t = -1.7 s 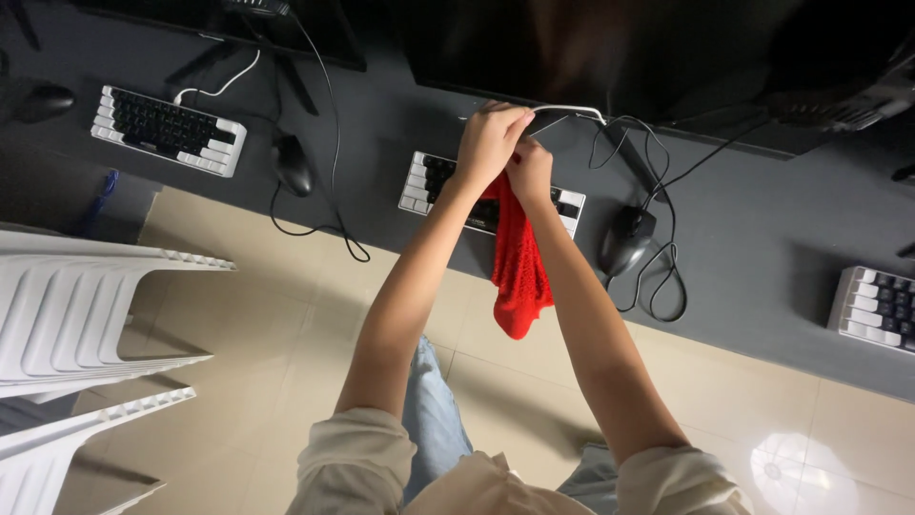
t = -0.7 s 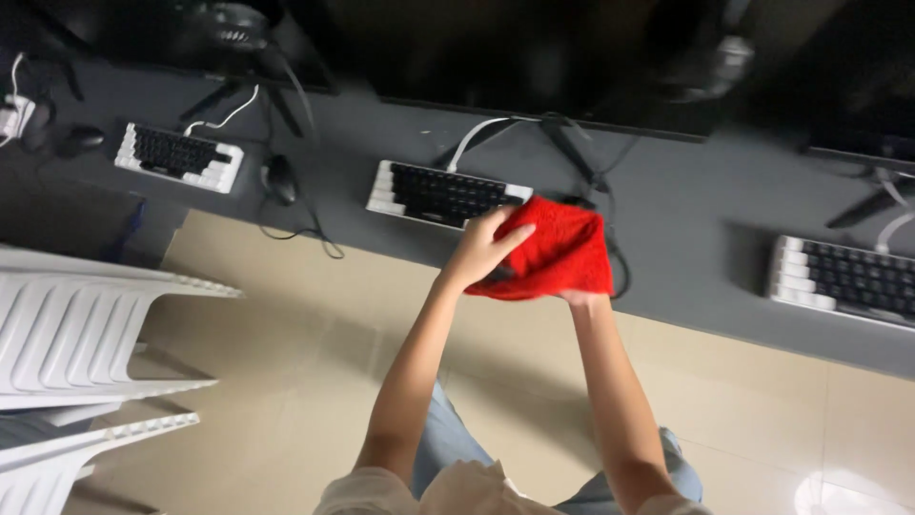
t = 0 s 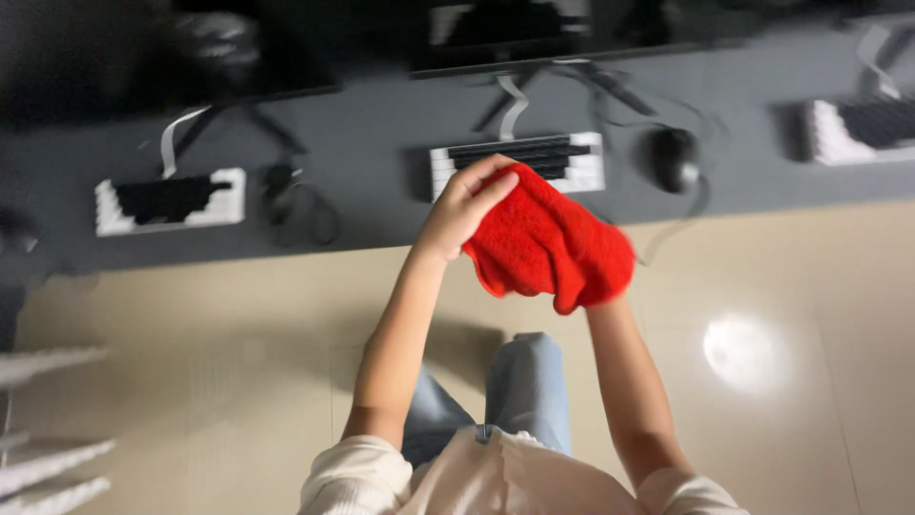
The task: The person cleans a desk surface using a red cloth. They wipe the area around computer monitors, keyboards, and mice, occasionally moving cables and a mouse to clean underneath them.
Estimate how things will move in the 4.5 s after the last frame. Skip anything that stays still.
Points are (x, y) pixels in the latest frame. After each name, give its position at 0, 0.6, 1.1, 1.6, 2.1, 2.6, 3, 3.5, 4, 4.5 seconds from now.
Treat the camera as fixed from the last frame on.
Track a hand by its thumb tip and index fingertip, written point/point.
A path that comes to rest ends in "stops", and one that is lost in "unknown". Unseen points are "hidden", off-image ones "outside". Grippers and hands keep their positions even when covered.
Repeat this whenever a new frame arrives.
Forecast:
red cloth: (548, 243) (560, 261) (681, 218) (651, 138) (607, 151) (591, 194) (611, 188) (625, 253) (588, 264) (582, 265)
black headset cable: (686, 107) (686, 107) (686, 107) (686, 107) (745, 153) (599, 103) (609, 78) (587, 145) (578, 210) (553, 197)
left hand: (511, 179)/(521, 175) (536, 175)/(545, 175) (619, 64)/(603, 49) (574, 86)/(566, 76) (587, 101)/(580, 78) (566, 76)/(567, 72) (595, 117)/(609, 119) (546, 103)/(571, 108) (524, 181)/(554, 198) (574, 225)/(593, 211)
right hand: (588, 207)/(569, 188) (653, 228)/(639, 203) (695, 157)/(678, 129) (700, 63)/(662, 52) (582, 111)/(577, 93) (583, 172)/(584, 152) (596, 177)/(597, 160) (611, 248)/(611, 233) (580, 265)/(576, 252) (566, 270)/(562, 250)

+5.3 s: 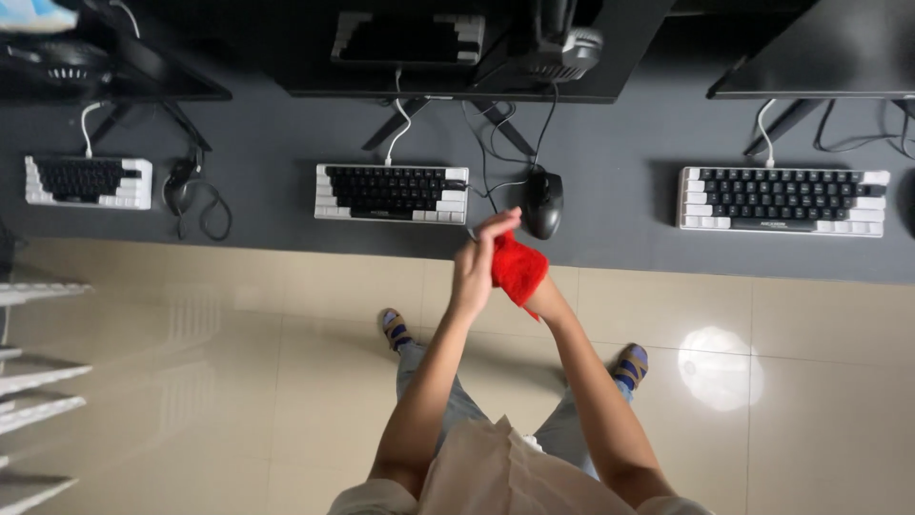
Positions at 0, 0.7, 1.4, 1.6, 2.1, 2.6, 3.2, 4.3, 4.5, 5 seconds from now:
red cloth: (519, 267) (508, 271) (497, 186) (496, 193) (492, 184) (489, 167) (518, 176) (571, 201) (568, 201) (558, 186)
black headset cable: (486, 193) (480, 194) (468, 144) (469, 131) (474, 123) (483, 139) (473, 109) (599, 79) stops
black mouse cable: (506, 183) (506, 183) (506, 183) (506, 183) (506, 183) (506, 183) (506, 183) (541, 113) (537, 112) (518, 136)
left hand: (493, 233)/(523, 223) (424, 232)/(459, 257) (478, 189)/(473, 178) (484, 172)/(476, 164) (479, 155)/(472, 162) (490, 176)/(482, 177) (483, 176)/(466, 138) (534, 121)/(520, 119) (536, 118)/(523, 123) (536, 211)/(531, 201)
right hand: (499, 274)/(493, 261) (497, 253)/(483, 252) (489, 159)/(481, 158) (487, 157)/(476, 158) (487, 132)/(484, 128) (514, 72)/(503, 68) (553, 142)/(546, 134) (601, 177)/(590, 166) (594, 177)/(586, 167) (548, 175)/(544, 165)

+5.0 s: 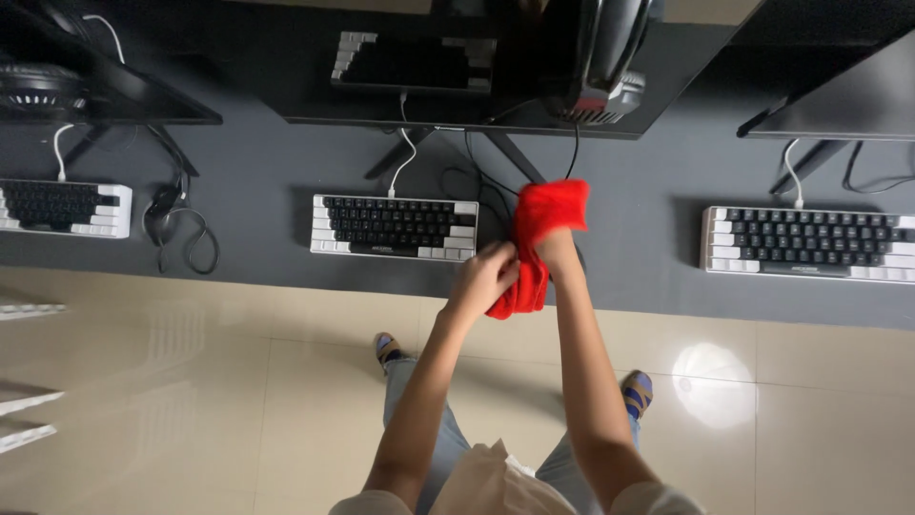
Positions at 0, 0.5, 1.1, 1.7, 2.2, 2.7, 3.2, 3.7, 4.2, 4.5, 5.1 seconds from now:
red cloth: (539, 232) (515, 247) (512, 235) (495, 230) (505, 248) (498, 243) (516, 238) (512, 246) (517, 240) (566, 244) (560, 258)
black mouse cable: (493, 207) (479, 181) (478, 179) (467, 155) (474, 167) (457, 168) (465, 167) (474, 199) (497, 170) (494, 171) (501, 185)
left hand: (515, 264)/(511, 254) (480, 161)/(478, 150) (475, 172)/(473, 170) (474, 137)/(474, 139) (465, 138)/(481, 150) (451, 133)/(464, 134) (509, 192)/(512, 185) (469, 166)/(477, 158) (501, 201)/(510, 195) (491, 196)/(502, 190) (508, 201)/(520, 191)
right hand: (528, 220)/(524, 210) (509, 215)/(503, 198) (491, 151)/(484, 148) (484, 191)/(472, 184) (503, 231)/(499, 220) (495, 240)/(493, 222) (514, 229)/(513, 210) (516, 235)/(512, 219) (528, 225)/(524, 213) (624, 238)/(603, 217) (552, 243)/(556, 227)

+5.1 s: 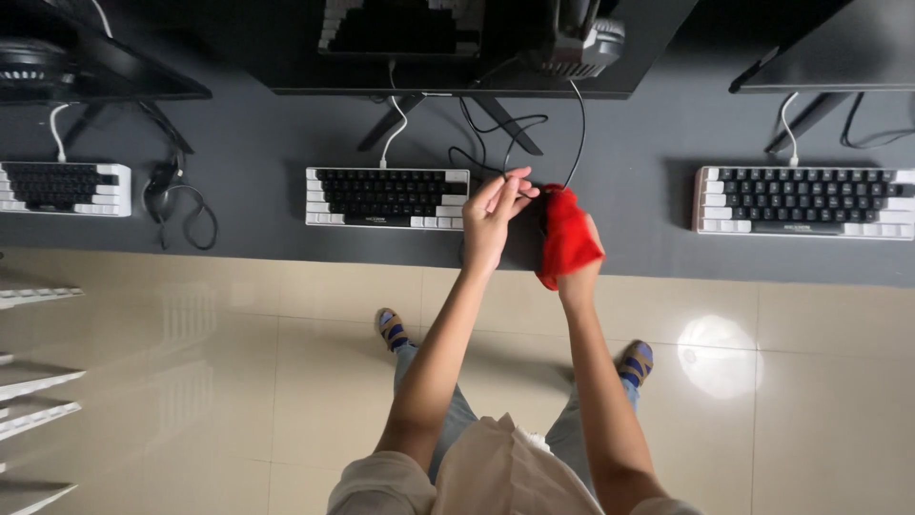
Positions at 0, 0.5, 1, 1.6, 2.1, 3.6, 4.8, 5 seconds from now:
red cloth: (568, 239) (535, 235) (579, 235) (557, 241) (520, 180) (484, 162) (476, 187) (465, 196)
white keyboard cable: (400, 127) (400, 127) (400, 127) (400, 127) (462, 51) (464, 64) (489, 41) (486, 13)
black mouse cable: (510, 154) (523, 165) (522, 143) (506, 135) (520, 68) stops
left hand: (513, 181)/(525, 170) (528, 187)/(538, 176) (509, 143)/(522, 145) (499, 122)/(497, 109) (464, 86)/(455, 84) (503, 74)/(501, 75) (498, 92)/(503, 111) (498, 39)/(504, 56)
right hand: (560, 224)/(563, 206) (535, 220)/(541, 209) (598, 219)/(592, 210) (595, 228)/(564, 210) (566, 152)/(533, 136) (507, 99)/(498, 92) (492, 123)/(481, 111) (457, 116)/(451, 103)

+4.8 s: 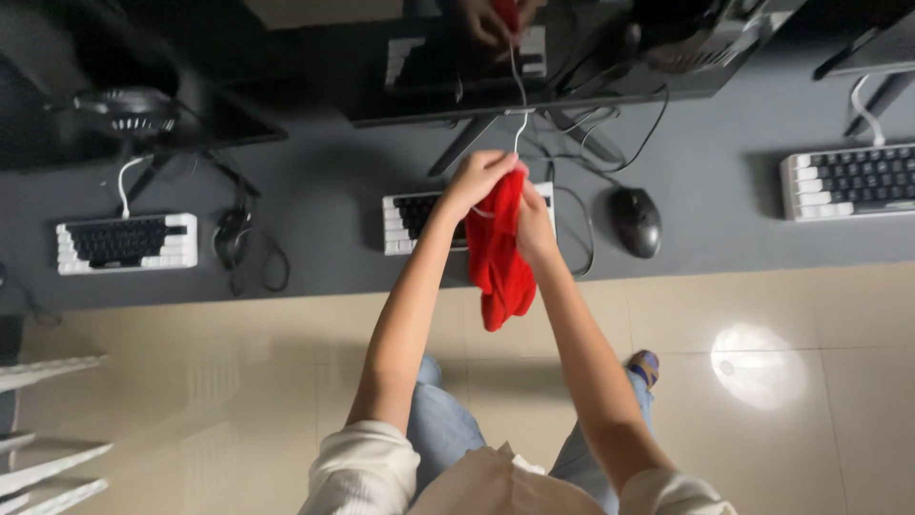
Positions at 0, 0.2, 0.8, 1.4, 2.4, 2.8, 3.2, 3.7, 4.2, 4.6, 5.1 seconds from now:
red cloth: (499, 250) (488, 258) (494, 267) (489, 256) (634, 271) (687, 308) (630, 341) (647, 300) (649, 281) (596, 230) (580, 227)
white keyboard cable: (516, 150) (512, 115) (512, 151) (497, 124) (250, 208) stops
white keyboard cable: (859, 104) (859, 104) (859, 104) (859, 104) (859, 104) (859, 104) (859, 104) (532, 146) (557, 140) (678, 197) (621, 174)
left hand: (514, 158)/(519, 173) (510, 107)/(516, 122) (496, 170)/(498, 166) (477, 140)/(478, 135) (586, 220)/(577, 224) (662, 232)/(649, 234) (587, 234)/(584, 238) (515, 156)/(505, 139) (503, 146)/(498, 134) (561, 211)/(554, 211) (593, 144)/(591, 141)
right hand: (510, 186)/(498, 176) (474, 181)/(467, 169) (481, 178)/(482, 165) (460, 179)/(462, 177) (666, 252)/(641, 228) (710, 301)/(688, 271) (665, 333)/(651, 298) (631, 281)/(606, 251) (641, 236)/(617, 219) (624, 173)/(593, 172) (607, 172)/(590, 161)

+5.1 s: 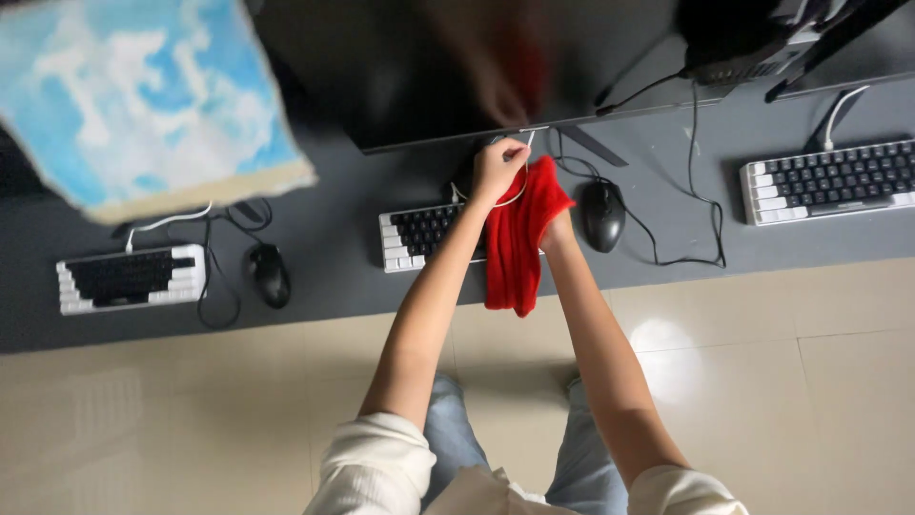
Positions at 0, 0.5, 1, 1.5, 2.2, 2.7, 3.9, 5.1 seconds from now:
red cloth: (522, 229) (538, 214) (529, 219) (512, 236) (502, 237) (496, 233) (549, 264) (544, 219)
white keyboard cable: (518, 183) (531, 161) (516, 176) (519, 159) (455, 176) (487, 145) (433, 149) (433, 149)
left hand: (528, 149)/(527, 146) (528, 140)/(522, 136) (521, 131)/(519, 131) (535, 130)/(539, 130) (536, 126)/(539, 132) (486, 162)/(482, 158) (481, 204)/(497, 185) (535, 215)/(529, 207)
right hand: (543, 175)/(528, 165) (578, 134)/(567, 128) (549, 125)/(540, 122) (532, 190)/(519, 181) (484, 186)/(483, 168) (478, 189)/(477, 176) (547, 249)/(564, 224) (534, 142)/(531, 140)

